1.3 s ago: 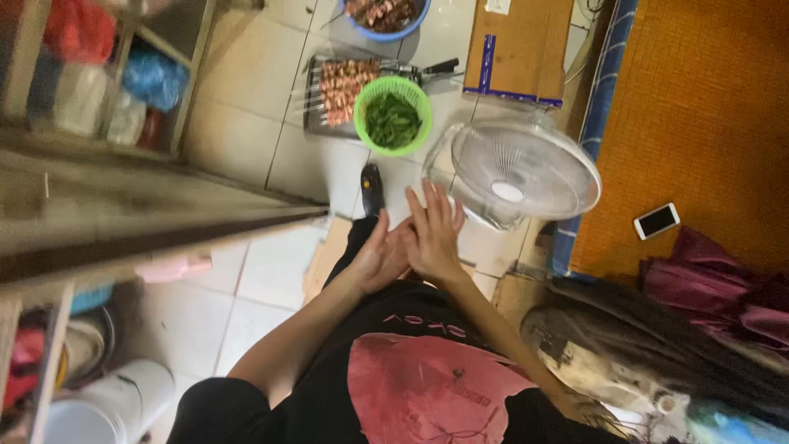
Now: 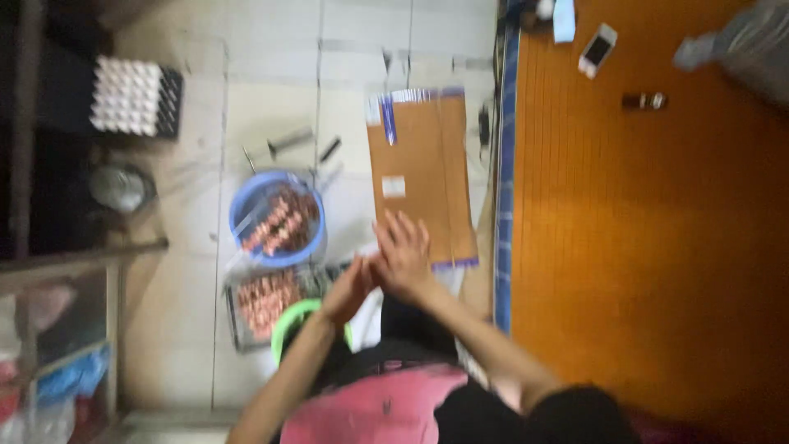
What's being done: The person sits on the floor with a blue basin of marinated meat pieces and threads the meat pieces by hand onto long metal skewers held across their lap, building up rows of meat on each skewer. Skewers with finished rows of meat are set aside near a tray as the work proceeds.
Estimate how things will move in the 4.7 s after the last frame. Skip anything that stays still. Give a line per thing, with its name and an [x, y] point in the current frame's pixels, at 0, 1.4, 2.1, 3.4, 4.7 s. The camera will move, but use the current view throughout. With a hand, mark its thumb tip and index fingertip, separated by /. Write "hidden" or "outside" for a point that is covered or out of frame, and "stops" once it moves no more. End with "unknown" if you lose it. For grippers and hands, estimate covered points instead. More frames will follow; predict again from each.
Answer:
three-pronged metal skewer with black handle and meat: [281, 222] [281, 222] [281, 222] [299, 217] [342, 175]
left hand: [356, 261]/[388, 257] [405, 184]/[407, 187] [333, 131]/[331, 128] [347, 178]/[347, 179] [304, 217]/[310, 208]
right hand: [372, 256]/[377, 221] [410, 120]/[412, 118] [343, 142]/[328, 141] [383, 185]/[374, 185] [414, 162]/[416, 157]

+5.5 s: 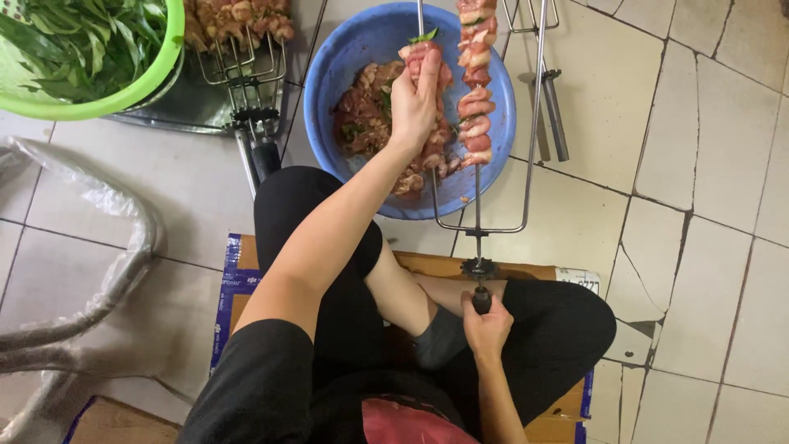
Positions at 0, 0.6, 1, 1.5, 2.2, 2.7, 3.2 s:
three-pronged metal skewer with black handle and meat: [476, 142] [477, 131] [477, 149] [482, 157] [478, 146] [472, 147] [604, 195]
left hand: [432, 56]/[441, 82] outside outside [494, 21]/[507, 27] outside outside [423, 94]/[428, 92]
right hand: [467, 292]/[473, 298] [460, 288]/[473, 286] [461, 288]/[474, 286] [460, 291]/[474, 288] [461, 293]/[470, 292] [463, 290]/[472, 290] [535, 339]/[545, 348]

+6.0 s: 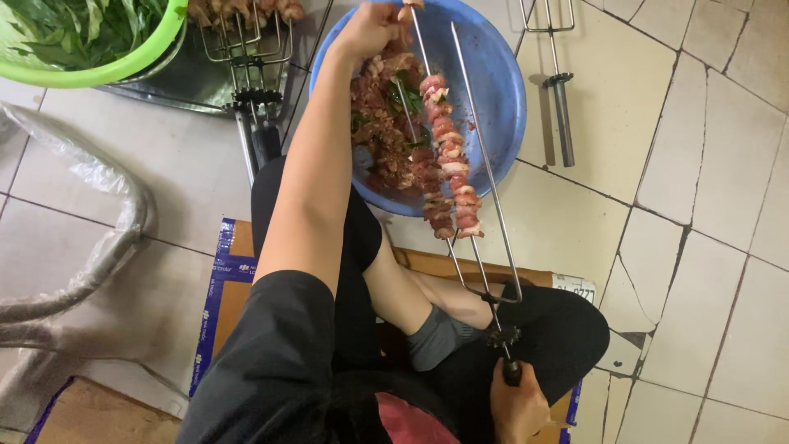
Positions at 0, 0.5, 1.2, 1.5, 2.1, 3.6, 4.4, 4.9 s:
three-pronged metal skewer with black handle and meat: [462, 203] [461, 202] [465, 206] [476, 198] [484, 188] [474, 190] stops
pink marinated meat chunk: [407, 10] [397, 6] [430, 11] [442, 13] hidden hidden hidden hidden
left hand: [402, 24]/[403, 29] outside unknown
right hand: [503, 359]/[516, 364] [504, 360]/[516, 366] [507, 359]/[519, 366] [504, 355]/[516, 366] [478, 347]/[492, 353] [454, 349]/[458, 355] stops

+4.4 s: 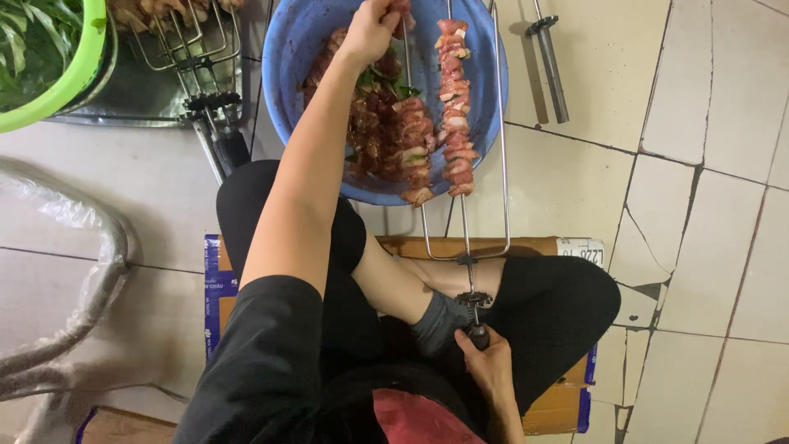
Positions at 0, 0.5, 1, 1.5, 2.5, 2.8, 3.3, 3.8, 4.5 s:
left hand: [399, 10]/[408, 5] outside/[371, 10] [345, 33]/[350, 26] [363, 46]/[361, 45] [368, 17]/[377, 22] [399, 18]/[402, 28] [376, 43]/[383, 38] [389, 27]/[400, 5] [389, 24]/[400, 16]

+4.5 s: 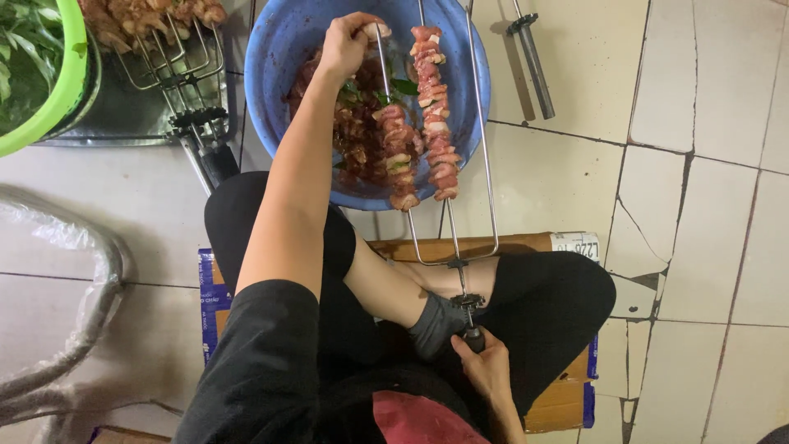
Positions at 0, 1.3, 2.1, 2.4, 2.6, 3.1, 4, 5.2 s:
pink and white fatty meat piece: [376, 31] [379, 32] [381, 68] [370, 70] [373, 72] [374, 70] [377, 71] [386, 78]
small red meat piece: hidden hidden hidden hidden hidden [361, 19] [348, 28] [384, 61]
left hand: [370, 29]/[379, 21] [375, 12]/[387, 19] [347, 71]/[348, 34] [331, 54]/[329, 46] [342, 36]/[348, 32] [365, 22]/[369, 18] [346, 41]/[349, 32] [353, 61]/[357, 45]

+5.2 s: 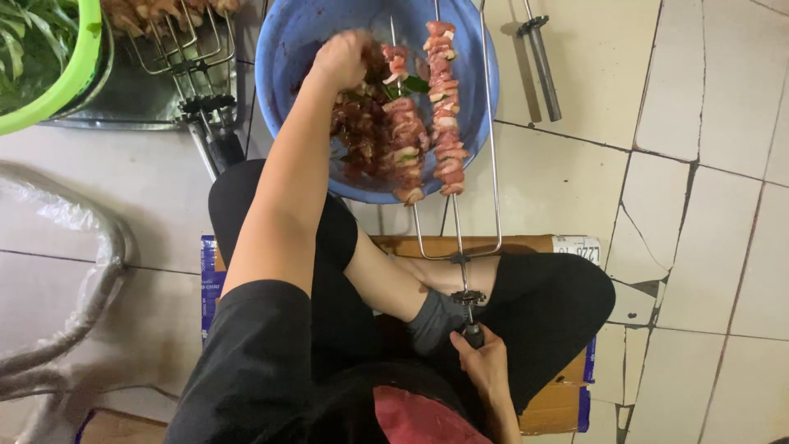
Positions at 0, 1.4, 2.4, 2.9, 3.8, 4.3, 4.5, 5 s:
pink and white fatty meat piece: [396, 72] [390, 79] [394, 78] [396, 78] [384, 85] stops
small red meat piece: [394, 54] [389, 64] [392, 65] [394, 65] [383, 71] stops
pale fatty meat piece: hidden hidden [385, 25] [387, 16] [360, 42] [371, 18] [361, 15] [373, 11]
left hand: [363, 54]/[368, 38] [382, 25]/[390, 26] [383, 25]/[390, 32] [383, 12]/[390, 9] [359, 38]/[359, 36] [371, 9]/[373, 5] outside/[359, 0] [370, 3]/[375, 1]

